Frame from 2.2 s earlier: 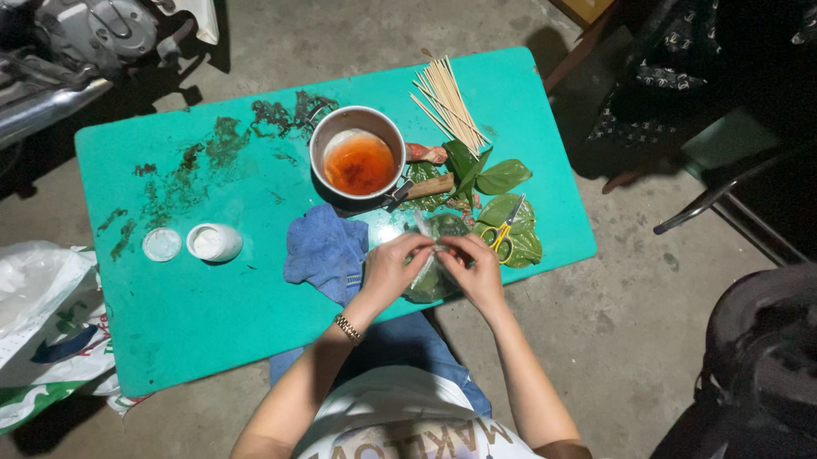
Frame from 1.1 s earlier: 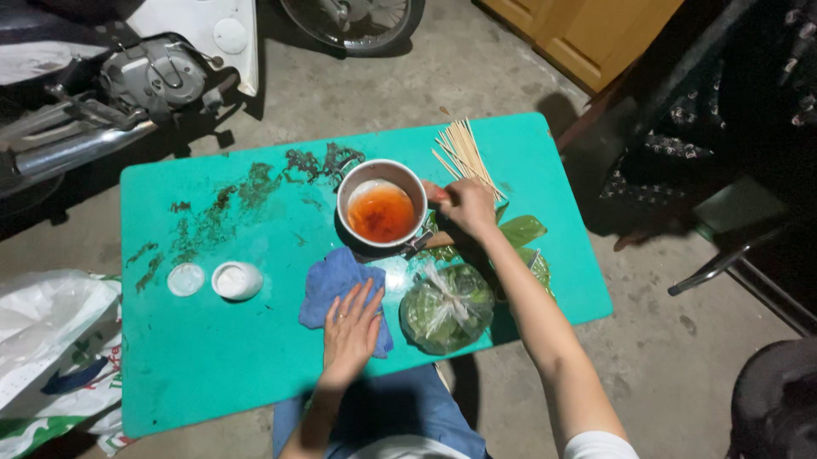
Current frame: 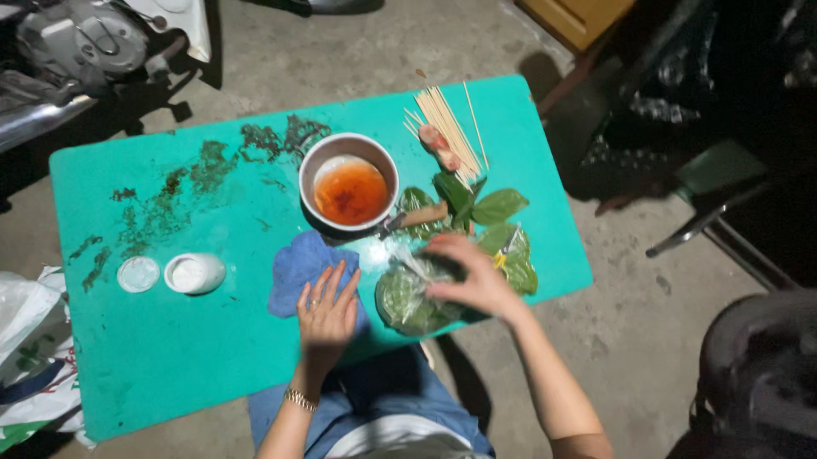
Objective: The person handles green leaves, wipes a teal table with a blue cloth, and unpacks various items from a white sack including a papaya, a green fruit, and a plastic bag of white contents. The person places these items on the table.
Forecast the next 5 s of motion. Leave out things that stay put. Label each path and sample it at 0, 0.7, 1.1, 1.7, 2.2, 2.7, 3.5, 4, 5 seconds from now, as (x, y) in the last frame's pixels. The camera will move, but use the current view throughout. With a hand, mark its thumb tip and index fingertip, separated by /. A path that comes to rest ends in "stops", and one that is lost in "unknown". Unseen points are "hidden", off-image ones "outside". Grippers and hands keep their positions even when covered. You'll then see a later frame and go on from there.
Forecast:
clear plastic bag of green leaves: (419, 295) (514, 198) (500, 119) (534, 135) stops
blue cloth: (313, 278) (309, 290) (307, 278) (229, 359) (113, 365) (119, 361) (124, 333) (181, 169) (247, 344)
round white jar lid: (138, 273) (138, 273) (138, 273) (138, 273) (138, 273) (166, 232) (209, 167) (266, 224) (330, 281)
left hand: (354, 299)/(356, 273) (351, 306)/(353, 277) (358, 298)/(355, 264) (251, 367)/(234, 350) (146, 350)/(106, 337) (151, 343)/(115, 329) (170, 321)/(145, 297) (214, 160)/(202, 133) (288, 357)/(279, 320)
right hand: (435, 288)/(435, 253) (551, 171)/(558, 174) (505, 132)/(518, 112) (410, 266)/(406, 262) (299, 341)/(297, 328) (183, 276)/(158, 263) (238, 163)/(237, 158) (309, 221)/(285, 213) (367, 274)/(339, 265)

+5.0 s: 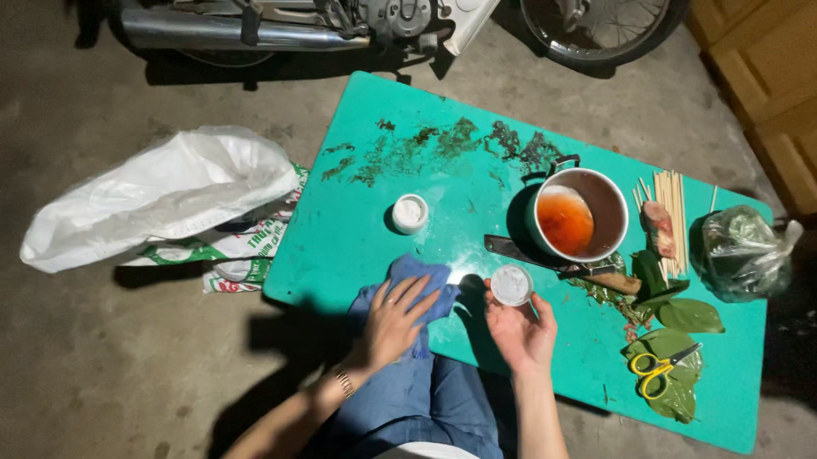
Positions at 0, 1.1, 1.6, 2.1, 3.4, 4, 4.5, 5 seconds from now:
blue cloth: (406, 296) (412, 229) (574, 376) (629, 348) (589, 329) stops
round white jar lid: (511, 284) (597, 384) (708, 458) outside (575, 348) (608, 364) (641, 407) (634, 389)
small white jar: (410, 213) (410, 213) (410, 213) (410, 213) (367, 194) (595, 365) (625, 422) (651, 406)
left hand: (420, 325)/(436, 291) (435, 237)/(440, 207) (587, 411)/(622, 405) (638, 362)/(682, 366) (389, 205)/(353, 179) (582, 389)/(594, 334) (611, 437)/(621, 407) (628, 422)/(640, 365)
right hand: (537, 295)/(506, 274) (626, 408)/(593, 365) outside/(703, 449) outside (598, 367)/(568, 328) (593, 382)/(607, 339) (633, 425)/(624, 381) (629, 371)/(640, 401)

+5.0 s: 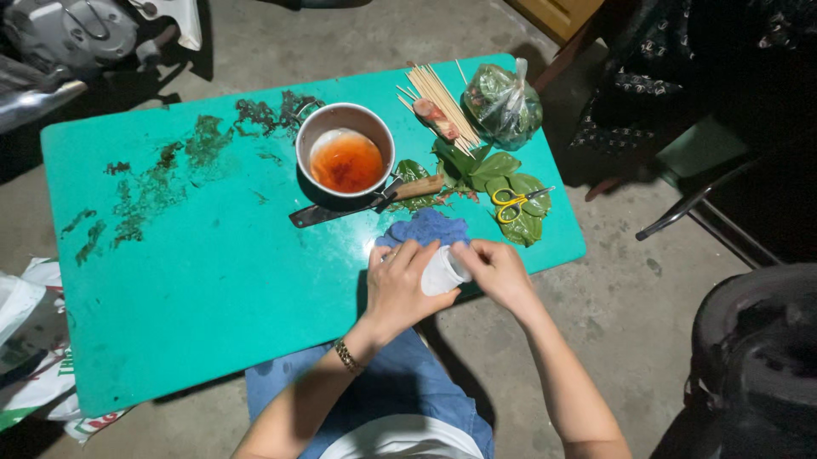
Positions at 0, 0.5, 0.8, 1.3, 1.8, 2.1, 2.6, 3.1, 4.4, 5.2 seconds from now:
round white jar lid: (457, 261) (462, 266) (465, 272) (465, 276) (455, 268) (463, 280) (449, 267) (452, 274) (438, 121) (429, 132)
small white jar: (440, 272) (446, 273) (448, 281) (450, 293) (447, 277) (450, 293) (444, 274) (443, 291) (439, 126) (430, 137)
white sack with green print: (34, 351) (34, 351) (34, 351) (34, 351) (34, 351) (34, 351) (34, 351) (34, 351) (34, 351) outside
left hand: (455, 292)/(438, 241) (462, 299)/(449, 242) (462, 311)/(452, 259) (465, 314)/(459, 275) (459, 298)/(439, 227) (461, 317)/(438, 231) (455, 290)/(436, 221) (447, 303)/(413, 207) (249, 354)/(225, 331) (84, 382)/(23, 359)
right hand: (454, 249)/(475, 267) (467, 288)/(467, 252) (474, 301)/(462, 255) (467, 298)/(457, 260) (451, 278)/(474, 264) (467, 313)/(455, 238) (443, 285)/(450, 231) (461, 291)/(440, 229) (422, 136)/(434, 101) (212, 275)/(206, 264)

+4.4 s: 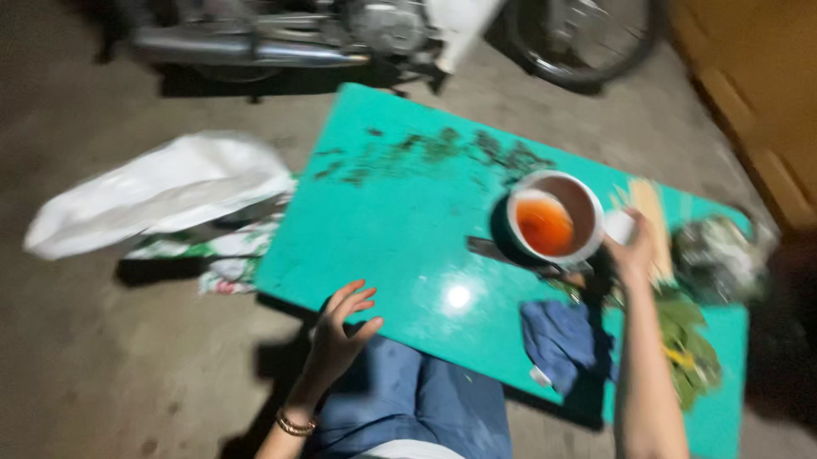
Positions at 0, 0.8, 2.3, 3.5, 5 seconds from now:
white sack with green print: (160, 204) (189, 227) (189, 369) (276, 393) (247, 326)
left hand: (377, 324)/(369, 295) (241, 266)/(223, 226) (167, 372)/(183, 375) outside (158, 340)/(187, 327)
right hand: (598, 231)/(628, 208) (386, 246)/(385, 236) (252, 335)/(273, 336) (384, 329)/(368, 303) (344, 308)/(346, 303)

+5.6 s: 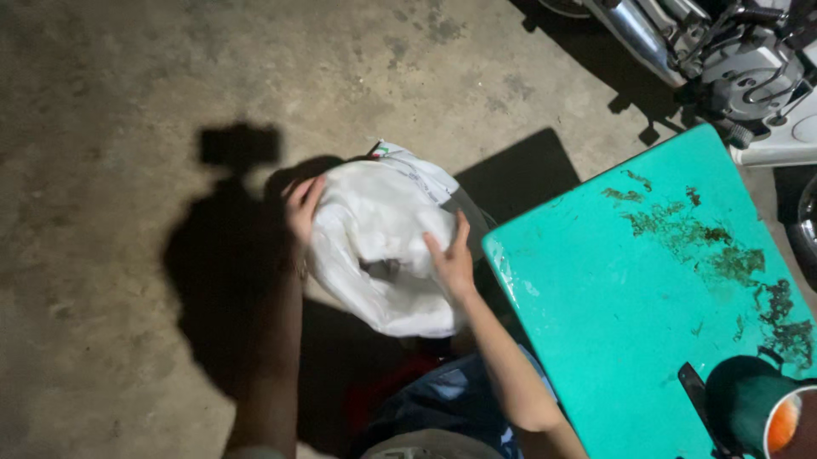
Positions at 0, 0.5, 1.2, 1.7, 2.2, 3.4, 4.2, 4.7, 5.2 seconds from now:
white sack with green print: (387, 242) (383, 220) (388, 222) (392, 216) (402, 212) (393, 224) (369, 221) stops
purple banana blossom with stalk: (412, 373) (412, 373) (412, 373) (412, 373) (412, 373) (380, 216) (375, 214) (376, 209) (361, 237)
left hand: (319, 188)/(322, 179) (345, 227)/(346, 224) (274, 258)/(232, 245) (382, 194)/(379, 190) (349, 154)/(338, 164) (397, 233)/(400, 230) (384, 228)/(375, 220) (394, 238)/(398, 244) (333, 259)/(327, 277)
right hand: (426, 241)/(456, 217) (437, 213)/(417, 213) (489, 178)/(465, 174) (427, 210)/(430, 195) (431, 270)/(425, 253) (380, 297)/(379, 290) (451, 289)/(441, 289) (447, 304)/(436, 300) (450, 307)/(439, 304)

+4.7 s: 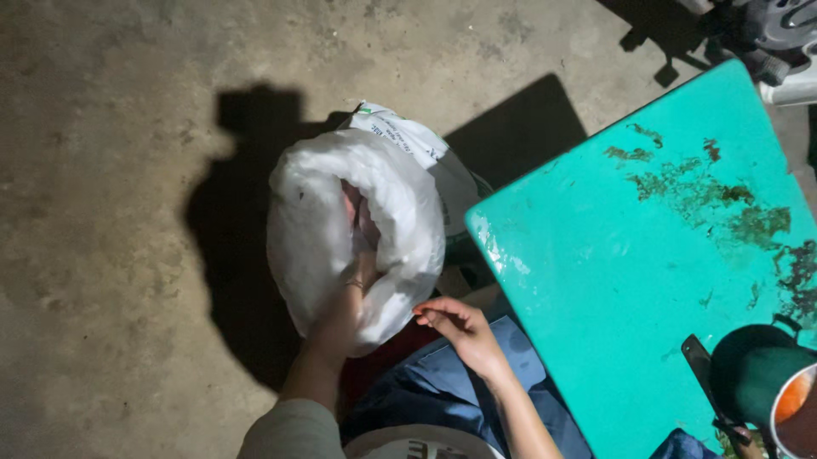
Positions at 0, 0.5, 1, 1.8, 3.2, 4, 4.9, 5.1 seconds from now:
white sack with green print: (361, 227) (361, 227) (361, 227) (361, 227) (361, 227) (344, 244) (323, 252) (319, 244)
purple banana blossom with stalk: (359, 214) (318, 241) (287, 314) (336, 265) (651, 348) (688, 359) stops
left hand: (387, 241)/(392, 246) (307, 271)/(304, 288) (248, 389)/(245, 360) (301, 366)/(301, 366) (599, 410)/(630, 354) (290, 256)/(220, 239) (360, 316)/(350, 291) (444, 272)/(446, 253)
right hand: (431, 318)/(420, 313) (434, 321)/(423, 318) (420, 332)/(407, 330) (476, 338)/(460, 325) (643, 428)/(644, 410) (470, 364)/(465, 348) (349, 344)/(346, 331) (389, 333)/(383, 322)

